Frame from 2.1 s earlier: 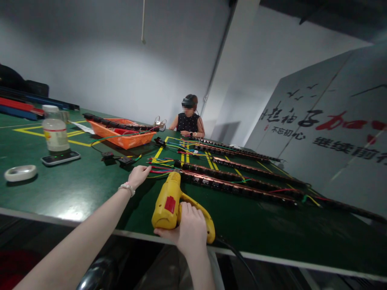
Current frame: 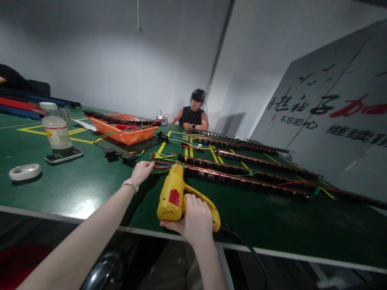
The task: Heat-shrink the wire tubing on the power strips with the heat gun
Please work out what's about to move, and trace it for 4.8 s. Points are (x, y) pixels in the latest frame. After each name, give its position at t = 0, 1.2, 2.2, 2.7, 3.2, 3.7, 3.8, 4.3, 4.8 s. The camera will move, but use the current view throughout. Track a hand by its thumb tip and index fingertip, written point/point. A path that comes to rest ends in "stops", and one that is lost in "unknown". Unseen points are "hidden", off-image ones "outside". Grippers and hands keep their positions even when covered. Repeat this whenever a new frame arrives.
yellow heat gun: (175, 197) (153, 207) (178, 200) (178, 204) (172, 203) (140, 198) (140, 199) (160, 196) (176, 193)
left hand: (155, 162)/(151, 172) (155, 162)/(152, 172) (155, 162)/(151, 172) (152, 165)/(151, 169) (147, 165)/(149, 164) (145, 154)/(144, 154) (144, 154)/(143, 153) (149, 156)/(148, 157) (148, 157)/(148, 157)
right hand: (161, 223)/(184, 202) (134, 246)/(164, 213) (165, 228)/(187, 204) (164, 233)/(187, 208) (155, 229)/(181, 210) (120, 232)/(151, 206) (125, 224)/(151, 204) (154, 213)/(169, 200) (166, 217)/(184, 195)

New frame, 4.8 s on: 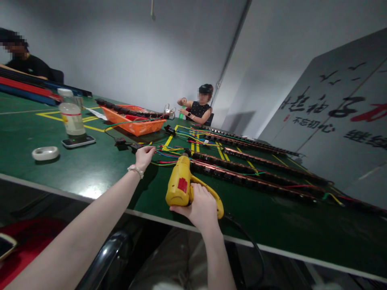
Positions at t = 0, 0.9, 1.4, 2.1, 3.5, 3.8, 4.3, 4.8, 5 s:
yellow heat gun: (183, 184) (157, 188) (150, 187) (177, 188) (152, 188) (154, 188) (181, 188) (178, 188) (168, 187)
left hand: (156, 148)/(156, 148) (155, 150)/(153, 159) (157, 149)/(152, 157) (156, 149)/(154, 157) stops
right hand: (172, 206)/(189, 188) (168, 206)/(177, 198) (159, 205)/(171, 196) (188, 206)/(197, 198) (160, 206)/(172, 198) (162, 206)/(176, 199) (189, 205)/(200, 204) (187, 207)/(196, 204) (176, 205)/(187, 201)

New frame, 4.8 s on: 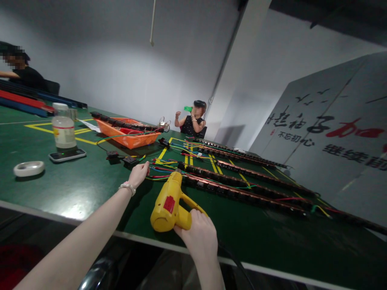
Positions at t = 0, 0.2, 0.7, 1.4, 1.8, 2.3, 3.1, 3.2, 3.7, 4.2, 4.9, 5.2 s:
yellow heat gun: (170, 204) (160, 204) (141, 203) (166, 202) (176, 204) (169, 204) (142, 204) (142, 204) (162, 204) (172, 203) (150, 203) (141, 203)
left hand: (150, 162)/(148, 174) (149, 162)/(148, 174) (151, 163)/(148, 162) (150, 162)/(149, 172) (151, 161)/(149, 172) (149, 163)/(147, 173) (150, 163)/(147, 171) (150, 163)/(146, 171) (150, 162)/(147, 172) (150, 163)/(147, 173) (152, 164)/(149, 174) (153, 164)/(152, 164)
right hand: (179, 225)/(189, 222) (167, 224)/(179, 219) (146, 224)/(162, 215) (174, 222)/(186, 219) (185, 224)/(195, 222) (177, 224)/(188, 222) (147, 227)/(164, 216) (147, 227)/(164, 216) (168, 222)/(182, 218) (179, 222)/(192, 220) (155, 224)/(171, 216) (145, 225)/(163, 215)

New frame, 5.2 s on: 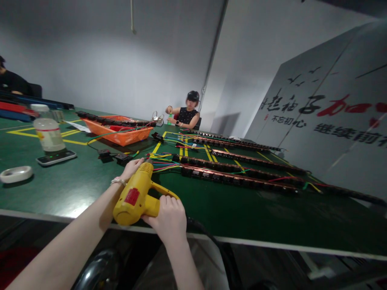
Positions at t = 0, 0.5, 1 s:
yellow heat gun: (136, 196) (142, 195) (169, 189)
left hand: (146, 158)/(145, 158) (146, 158)/(145, 158) (145, 158)/(142, 168)
right hand: (141, 216)/(159, 205) (147, 214)/(164, 205) (176, 205)/(188, 203)

